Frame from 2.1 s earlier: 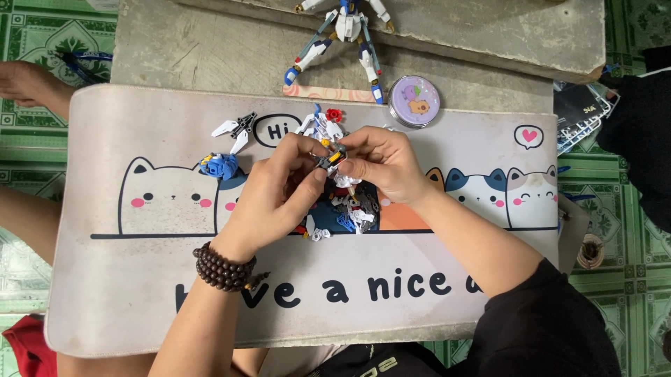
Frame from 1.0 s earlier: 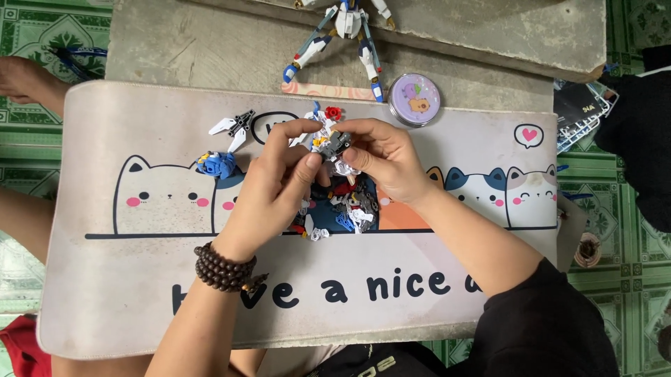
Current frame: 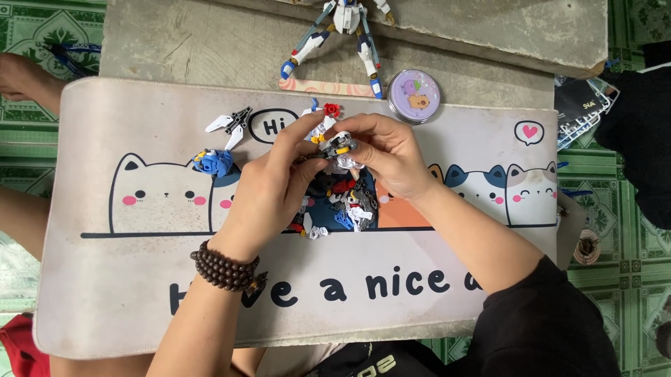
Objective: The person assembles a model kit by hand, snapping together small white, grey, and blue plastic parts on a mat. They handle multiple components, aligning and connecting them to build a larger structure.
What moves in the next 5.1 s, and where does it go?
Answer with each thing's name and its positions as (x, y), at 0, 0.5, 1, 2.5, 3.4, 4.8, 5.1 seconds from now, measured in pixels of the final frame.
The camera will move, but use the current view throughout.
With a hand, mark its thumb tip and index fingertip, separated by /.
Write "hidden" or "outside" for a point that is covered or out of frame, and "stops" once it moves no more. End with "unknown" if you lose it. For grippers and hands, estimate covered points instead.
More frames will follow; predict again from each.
left hand: (320, 160)/(318, 109) (326, 164)/(317, 107) (317, 162)/(314, 117) (312, 157)/(330, 141) (314, 153)/(328, 138) (321, 164)/(317, 123) (324, 175)/(321, 151)
right hand: (347, 146)/(339, 125) (345, 147)/(338, 130) (341, 166)/(331, 134) (344, 161)/(344, 138) (338, 154)/(334, 130) (338, 159)/(330, 135) (338, 161)/(325, 141)

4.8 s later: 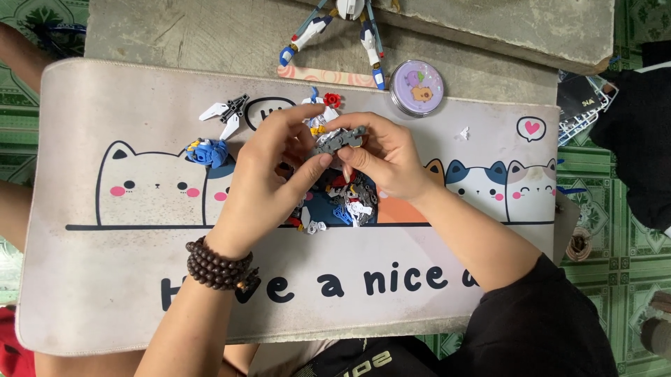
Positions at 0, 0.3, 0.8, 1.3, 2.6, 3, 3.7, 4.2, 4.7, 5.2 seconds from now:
grey and yellow model limb frame: (341, 140) (340, 148) (345, 150) (351, 137) (345, 135) (344, 138) (341, 135) (347, 137) (346, 136) (324, 115)
white model armor shell: (329, 136) (328, 143) (331, 145) (335, 137) hidden hidden hidden (339, 151) (346, 146) (341, 129)
left hand: (325, 154)/(323, 110) (329, 166)/(325, 140) (336, 160)/(331, 138) (324, 156)/(337, 137) (315, 142)/(316, 108) (311, 142)/(308, 104) (310, 147)/(318, 127) (310, 158)/(334, 133) (322, 162)/(332, 133) (306, 141)/(310, 111)
right hand: (342, 150)/(334, 124) (343, 151)/(329, 130) (343, 155)/(335, 128) (351, 139)/(338, 123) (342, 147)/(339, 121) (340, 152)/(340, 127) (341, 157)/(344, 129) (346, 158)/(355, 137) (343, 159)/(351, 134) (343, 148)/(342, 119)

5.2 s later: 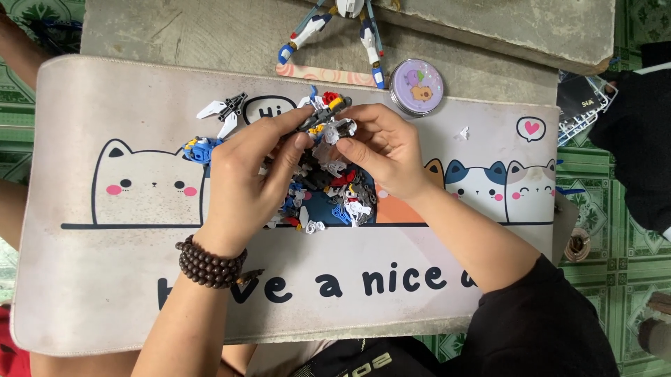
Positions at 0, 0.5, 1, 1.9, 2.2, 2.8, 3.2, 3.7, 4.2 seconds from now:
grey and yellow model limb frame: (323, 115) (342, 132) (340, 147) (338, 151) (334, 148) (330, 149) (328, 147) (326, 153) (323, 144)
white model armor shell: (340, 130) (339, 133) (338, 137) (341, 140) (337, 140) (337, 138) (335, 139) (333, 144) (336, 152)
left hand: (305, 141)/(309, 111) (318, 155)/(325, 132) (316, 156)/(316, 146) (317, 156)/(322, 125) (314, 155)/(318, 134) (307, 154)/(316, 125) (305, 152)/(313, 128) (299, 151)/(309, 97) (298, 151)/(279, 76)
right hand: (342, 149)/(341, 119) (344, 151)/(342, 125) (343, 160)/(337, 132) (344, 169)/(342, 135) (348, 162)/(335, 135) (347, 159)/(337, 134) (341, 164)/(333, 138) (344, 163)/(333, 139) (339, 166)/(336, 140)

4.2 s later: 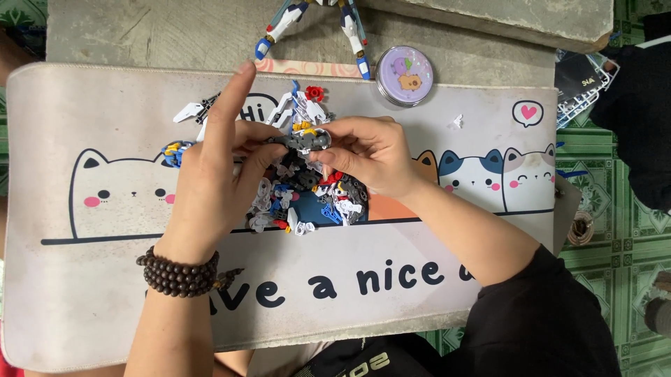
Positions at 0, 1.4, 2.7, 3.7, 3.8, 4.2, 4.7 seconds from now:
grey and yellow model limb frame: (302, 140) (244, 96) (251, 95) (270, 109) (281, 114) (278, 112) (278, 117)
white model armor shell: (318, 148) hidden (319, 130) (318, 127) (319, 128) (332, 120) (339, 110)
left hand: (277, 149)/(246, 71) (230, 112)/(227, 90) (251, 121)/(234, 115) (281, 144)/(272, 114) (287, 150)/(278, 120) (289, 151)/(275, 111) (290, 152)/(278, 125)
right hand: (322, 163)/(317, 135) (318, 148)/(304, 132) (318, 143)/(325, 138) (323, 136)/(322, 121) (327, 131)/(323, 123) (344, 114)/(336, 103) (341, 118)/(342, 98)

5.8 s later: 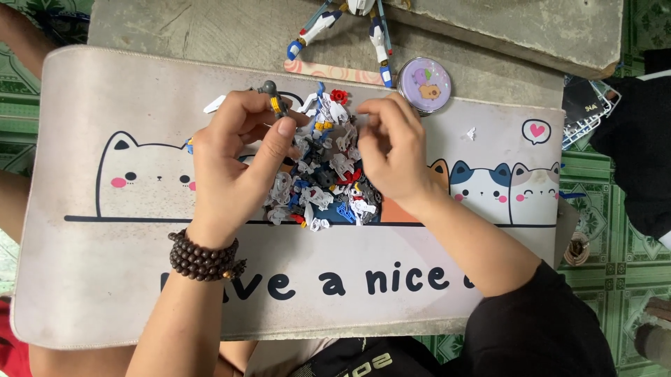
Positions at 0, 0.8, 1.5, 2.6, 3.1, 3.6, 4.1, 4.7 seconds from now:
grey and yellow model limb frame: (275, 102) (343, 143) (334, 132) (346, 136) (349, 137) (352, 136) (343, 124) (354, 129)
white model armor shell: hidden hidden (348, 130) (354, 140) (353, 149) (346, 147) (346, 134) hidden
left hand: (294, 127)/(280, 110) (344, 153)/(340, 138) (332, 143)/(330, 125) (340, 151)/(336, 146) (336, 150)/(341, 144) (341, 150)/(347, 124) (321, 138)/(332, 113) (319, 140)/(336, 130)
right hand: (368, 130)/(359, 113) (352, 132)/(357, 119) (344, 139)/(349, 113) (351, 145)/(358, 124) (352, 146)/(351, 121) (352, 153)/(356, 122) (348, 143)/(374, 91) (345, 149)/(371, 89)

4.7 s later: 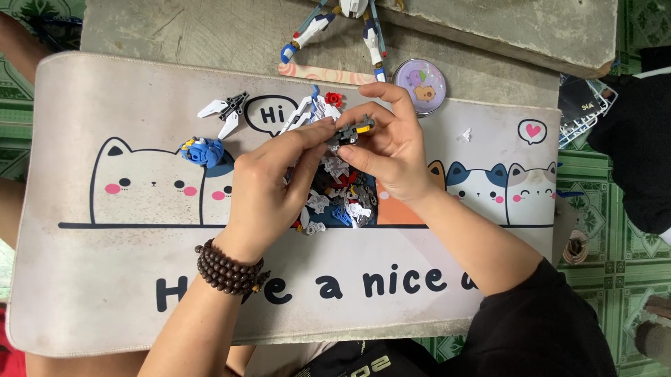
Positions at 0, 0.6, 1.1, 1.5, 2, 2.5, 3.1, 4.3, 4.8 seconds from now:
grey and yellow model limb frame: (351, 132) (355, 136) (355, 149) (356, 156) (352, 146) (352, 149) (341, 159) (335, 163) (335, 143)
white model armor shell: hidden hidden (347, 157) (343, 166) (337, 155) (332, 154) hidden hidden (263, 124)
left hand: (317, 144)/(333, 134) (314, 146)/(331, 151) (312, 148)/(333, 157) (318, 159)/(335, 163) (332, 163)/(333, 148) (318, 149)/(328, 146) (310, 138)/(327, 156) (303, 129)/(312, 173) (296, 292)/(277, 224)
right hand: (343, 153)/(368, 92) (340, 152)/(355, 108) (341, 164)/(350, 135) (339, 175)/(353, 145) (356, 155)/(352, 146) (353, 164)/(343, 149) (346, 168)/(343, 150) (353, 158)/(344, 159) (363, 136)/(349, 139)

